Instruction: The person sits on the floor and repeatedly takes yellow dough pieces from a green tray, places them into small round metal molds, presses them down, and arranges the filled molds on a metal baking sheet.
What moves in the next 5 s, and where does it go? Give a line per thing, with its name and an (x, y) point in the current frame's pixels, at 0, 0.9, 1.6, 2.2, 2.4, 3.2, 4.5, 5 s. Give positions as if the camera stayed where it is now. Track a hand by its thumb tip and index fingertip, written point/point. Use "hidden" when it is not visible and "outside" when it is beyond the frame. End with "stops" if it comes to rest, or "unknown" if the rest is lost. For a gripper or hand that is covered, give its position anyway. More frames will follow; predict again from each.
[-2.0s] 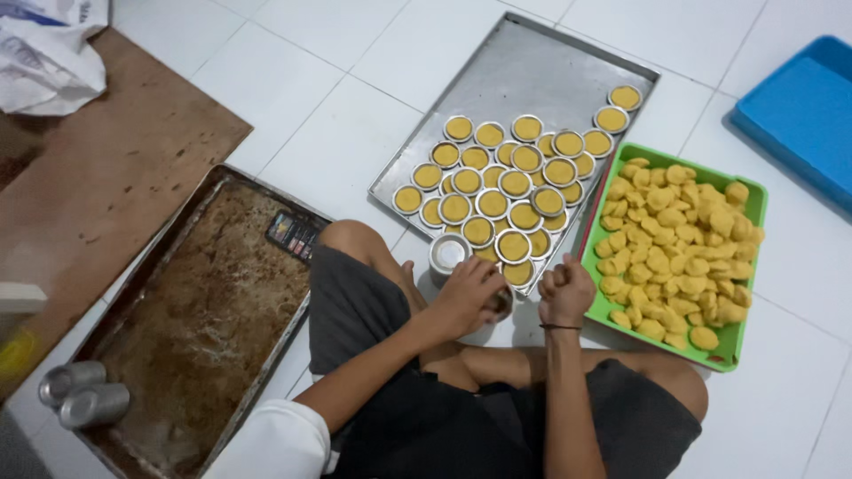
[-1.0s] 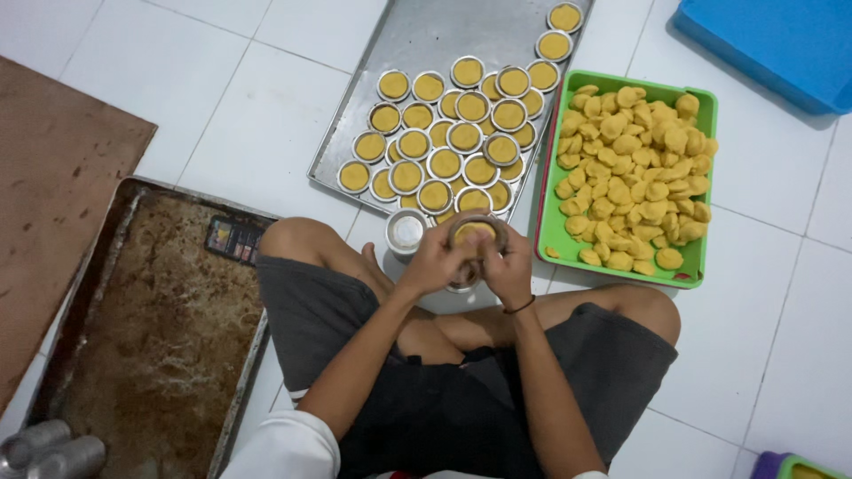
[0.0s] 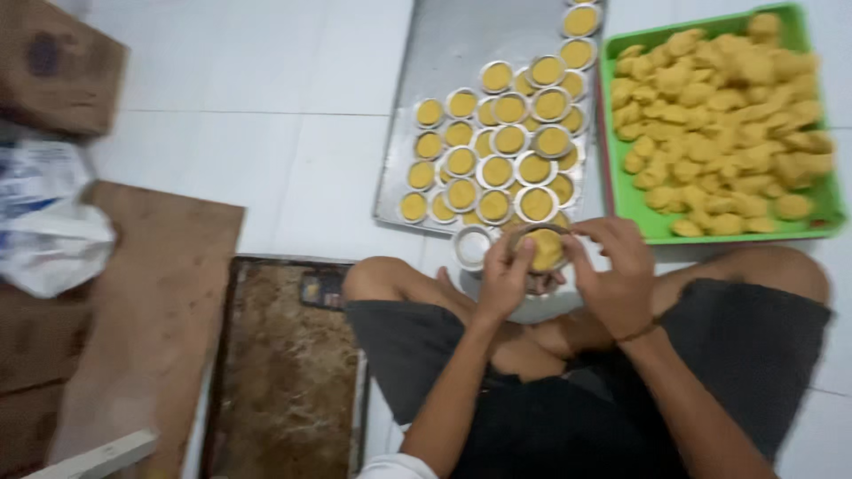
round metal mold: (541, 247) (455, 189) (470, 124) stops
round metal mold: hidden (423, 214) (473, 211) (518, 232) (522, 230) (534, 223) (503, 169) (426, 181)
yellow dough piece: (543, 249) (455, 189) (470, 124) stops
yellow dough piece: hidden hidden hidden (690, 158) (670, 152) (555, 209) (504, 171) (426, 181)
left hand: (522, 240)/(529, 228) (415, 197)/(407, 192) (460, 199)/(469, 185) (517, 223)/(532, 212) (532, 222)/(546, 209) (521, 211)/(536, 199) (486, 222)/(465, 188) (488, 270)/(465, 223)
right hand: (565, 236)/(569, 229) (464, 175)/(474, 167) (622, 149)/(610, 133) (727, 146)/(733, 135) (697, 151)/(713, 138) (550, 219)/(559, 192) (489, 183)/(485, 162) (441, 181)/(434, 164)

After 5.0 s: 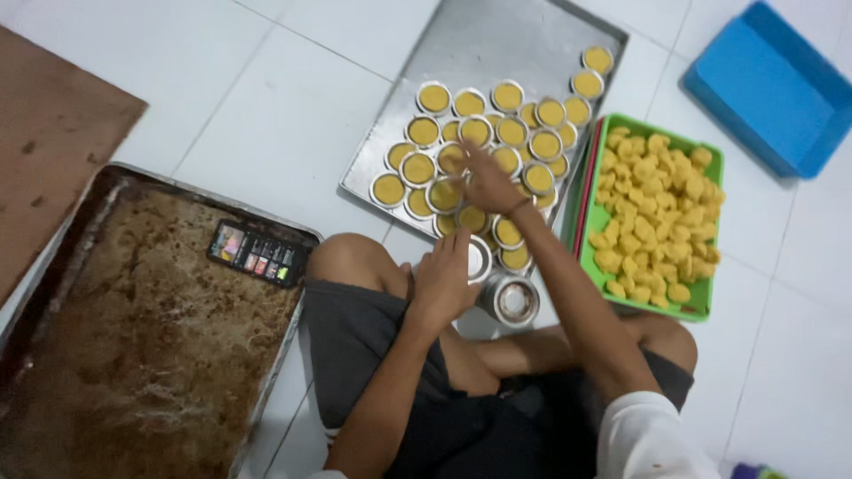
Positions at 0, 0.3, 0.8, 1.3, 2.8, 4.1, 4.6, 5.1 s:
round metal mold: hidden (472, 260) (507, 259) (509, 258) (501, 230) (427, 136) stops
round metal mold: hidden hidden hidden hidden hidden (516, 278) (524, 257) (535, 264)
yellow dough piece: hidden hidden (553, 263) (510, 257) (501, 230) (427, 136) stops
yellow dough piece: hidden hidden hidden hidden hidden hidden (526, 263) (508, 267)
left hand: (479, 288)/(470, 233) (476, 291)/(478, 235) (532, 254)/(533, 252) (544, 261)/(542, 240) (504, 228)/(503, 213) (519, 265)/(515, 271) (516, 253)/(523, 238) (552, 266)/(558, 242)
right hand: (447, 179)/(444, 159) (591, 251)/(600, 215) (550, 272)/(581, 255) (530, 255)/(533, 275) (508, 255)/(502, 233) (582, 255)/(596, 235) (547, 271)/(563, 261) (560, 252)/(544, 269)

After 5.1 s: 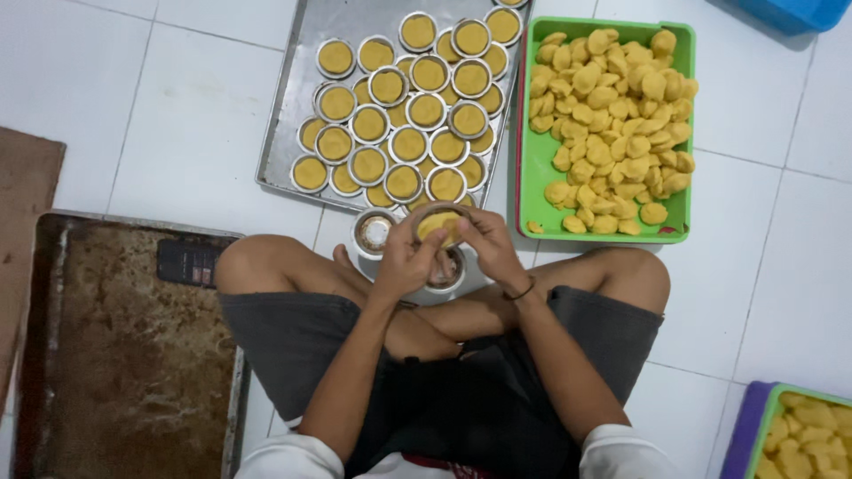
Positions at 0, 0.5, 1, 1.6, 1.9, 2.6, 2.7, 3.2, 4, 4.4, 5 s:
round metal mold: (439, 226) (441, 230) (443, 229) (349, 57) (351, 66) stops
round metal mold: hidden hidden hidden (373, 228) (387, 238) (371, 227) (388, 233) (446, 253) (440, 237) (450, 231) (450, 220)
yellow dough piece: (439, 228) (451, 224) (464, 223) (385, 113) (351, 66) stops
yellow dough piece: hidden hidden hidden hidden hidden hidden hidden hidden (586, 177) (515, 217) (448, 217)
left hand: (448, 228)/(453, 199) (431, 221)/(442, 201) (421, 247)/(421, 204) (395, 256)/(362, 205) (396, 260)/(380, 221) (385, 222)/(363, 239) (392, 223)/(369, 245) (456, 248)/(432, 268) (438, 228)/(421, 247) (438, 218)/(433, 231) (443, 218)/(452, 192)
right hand: (458, 210)/(449, 230) (439, 230)/(444, 238) (434, 238)/(421, 220) (341, 76)/(331, 56) (400, 94)/(396, 76) (563, 174)/(573, 155) (567, 174)/(580, 143) (556, 176)/(571, 163) (593, 179)/(596, 162) (495, 215)/(506, 215) (454, 217)/(453, 224)

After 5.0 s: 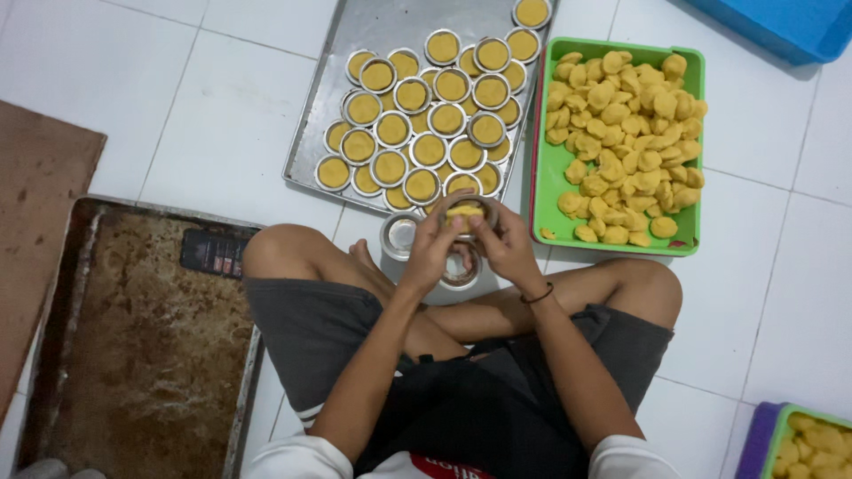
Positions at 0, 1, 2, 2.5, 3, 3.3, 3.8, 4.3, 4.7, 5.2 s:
round metal mold: (466, 216) (467, 214) (452, 202) (484, 15) (489, 27) stops
round metal mold: hidden hidden hidden (408, 233) (413, 234) (411, 241) (453, 229) (465, 219) stops
yellow dough piece: (465, 213) (467, 213) (453, 203) (475, 98) (489, 27) stops
yellow dough piece: hidden hidden hidden hidden hidden hidden (544, 192) (479, 225) (468, 223) (469, 222)
left hand: (460, 213)/(469, 190) (457, 210)/(464, 189) (432, 217)/(446, 198) (416, 256)/(401, 202) (416, 260)/(412, 215) (420, 241)/(407, 228) (431, 210)/(432, 226) (438, 209)/(463, 209) (449, 215)/(464, 202) (456, 215)/(467, 196)
right hand: (471, 211)/(469, 218) (471, 217)/(462, 209) (455, 211)/(451, 199) (490, 16)/outside (546, 75)/(541, 63) (556, 122)/(550, 98) (568, 178)/(556, 179) (475, 230)/(480, 208) (472, 212)/(465, 214) (466, 222)/(465, 217)

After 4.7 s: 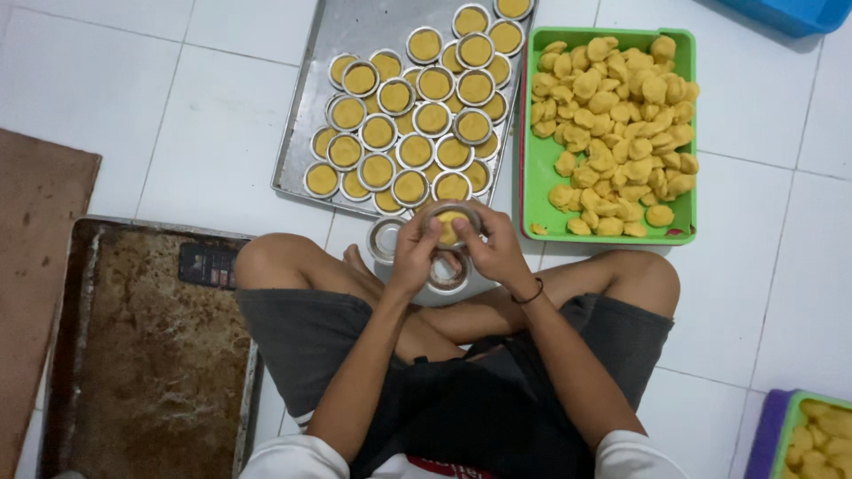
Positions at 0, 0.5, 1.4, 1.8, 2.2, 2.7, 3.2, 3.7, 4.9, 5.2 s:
round metal mold: (453, 225) (452, 225) (420, 221) (428, 157) outside stops
round metal mold: hidden hidden hidden (338, 181) (381, 145) (380, 178) (370, 217) (412, 220) (452, 212) (456, 213)
yellow dough piece: (453, 225) (452, 224) (434, 176) (427, 156) outside outside stops
yellow dough piece: hidden hidden hidden hidden hidden hidden (578, 107) (601, 173) (453, 212) (452, 214)
left hand: (435, 217)/(450, 202) (440, 217)/(452, 197) (421, 218)/(432, 216) (355, 193)/(364, 181) (382, 170)/(383, 164) (383, 197)/(367, 192) (391, 202)/(384, 189) (425, 200)/(402, 185) (455, 211)/(465, 192) (468, 224)/(473, 196)
right hand: (456, 214)/(449, 216) (449, 225)/(449, 219) (426, 221)/(430, 216) (450, 149)/(459, 125) outside (558, 91)/(557, 69) (599, 101)/(607, 97) (607, 167)/(619, 152) (460, 223)/(457, 196) (463, 206)/(459, 204)

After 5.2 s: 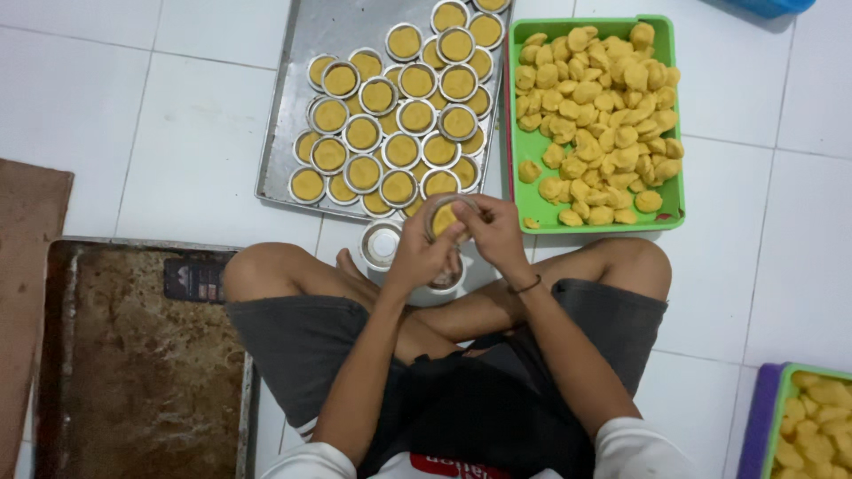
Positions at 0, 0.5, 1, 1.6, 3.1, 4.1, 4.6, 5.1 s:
round metal mold: (450, 217) (446, 212) (426, 211) (452, 30) (470, 5) stops
round metal mold: hidden hidden hidden (379, 203) (440, 224) (436, 208) (416, 101) outside
yellow dough piece: (446, 218) (444, 211) (447, 125) (451, 32) (470, 5) stops
yellow dough piece: hidden hidden hidden hidden (443, 224) (436, 208) (416, 101) outside
left hand: (461, 224)/(464, 195) (445, 207)/(451, 186) (431, 203)/(439, 191) (385, 203)/(371, 189) (445, 221)/(442, 186) (430, 203)/(436, 184) (412, 227)/(394, 179) (406, 261)/(389, 213)
right hand: (454, 206)/(451, 204) (445, 211)/(443, 196) (434, 199)/(435, 198) (460, 21)/(465, 4) (462, 221)/(442, 210) (441, 208)/(464, 165) (430, 96)/(419, 91) (414, 39)/(418, 16)

